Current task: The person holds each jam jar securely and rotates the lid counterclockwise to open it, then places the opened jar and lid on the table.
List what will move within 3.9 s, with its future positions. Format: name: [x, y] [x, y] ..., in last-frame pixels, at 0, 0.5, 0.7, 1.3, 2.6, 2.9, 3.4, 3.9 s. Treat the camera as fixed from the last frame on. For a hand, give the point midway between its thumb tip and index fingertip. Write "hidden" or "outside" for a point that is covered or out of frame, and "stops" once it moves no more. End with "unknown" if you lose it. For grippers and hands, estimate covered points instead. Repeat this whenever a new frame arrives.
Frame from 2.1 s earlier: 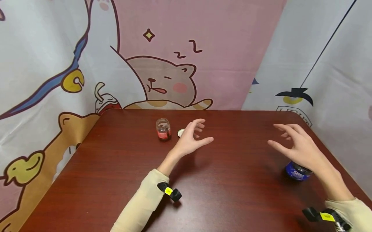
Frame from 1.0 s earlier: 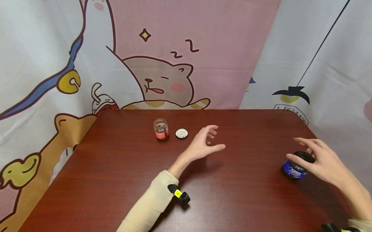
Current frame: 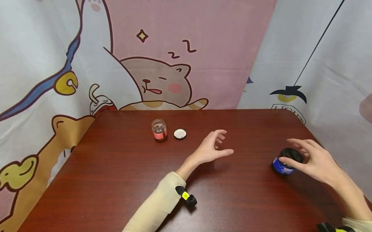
glass jam jar with blue label: [284, 166] [275, 163] [272, 161] [266, 159] [258, 155] [257, 153] [250, 150] [244, 147]
black jar lid with white inside: [292, 155] [282, 153] [279, 152] [272, 149] [266, 148] [265, 146] [258, 142] [251, 139]
left hand: [234, 142] [246, 148] [251, 151] [263, 156] [269, 156] [268, 154] [261, 150] [256, 147]
right hand: [290, 151] [284, 152] [283, 153] [277, 149] [269, 151] [269, 150] [261, 146] [254, 142]

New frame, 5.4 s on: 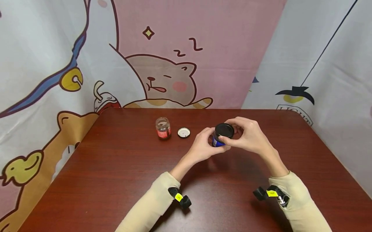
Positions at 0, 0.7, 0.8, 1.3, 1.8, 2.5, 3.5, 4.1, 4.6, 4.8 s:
glass jam jar with blue label: [220, 139] [206, 137] [204, 137] [194, 136] [193, 136] [193, 138] [193, 139] [192, 136] [192, 138] [192, 139]
black jar lid with white inside: [224, 130] [210, 128] [208, 128] [198, 127] [198, 128] stops
left hand: [230, 140] [215, 138] [214, 138] [204, 137] [202, 137] [203, 140] [203, 142] [201, 139] [202, 140] [203, 141]
right hand: [227, 133] [212, 131] [210, 131] [201, 131] stops

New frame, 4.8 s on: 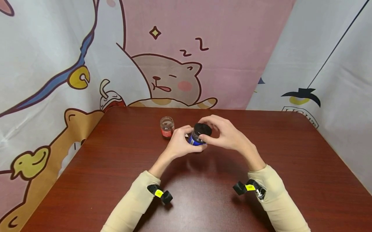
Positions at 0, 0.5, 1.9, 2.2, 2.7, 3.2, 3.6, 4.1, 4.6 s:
glass jam jar with blue label: [197, 139] [198, 144] [196, 138] [197, 139] [196, 139] [194, 138] [191, 137] [187, 136] [185, 136]
left hand: [208, 141] [208, 143] [207, 142] [207, 143] [206, 143] [202, 143] [199, 142] [195, 140] [192, 140]
right hand: [204, 131] [203, 133] [204, 134] [206, 135] [205, 134] [207, 131] [208, 130] [210, 131] [210, 137]

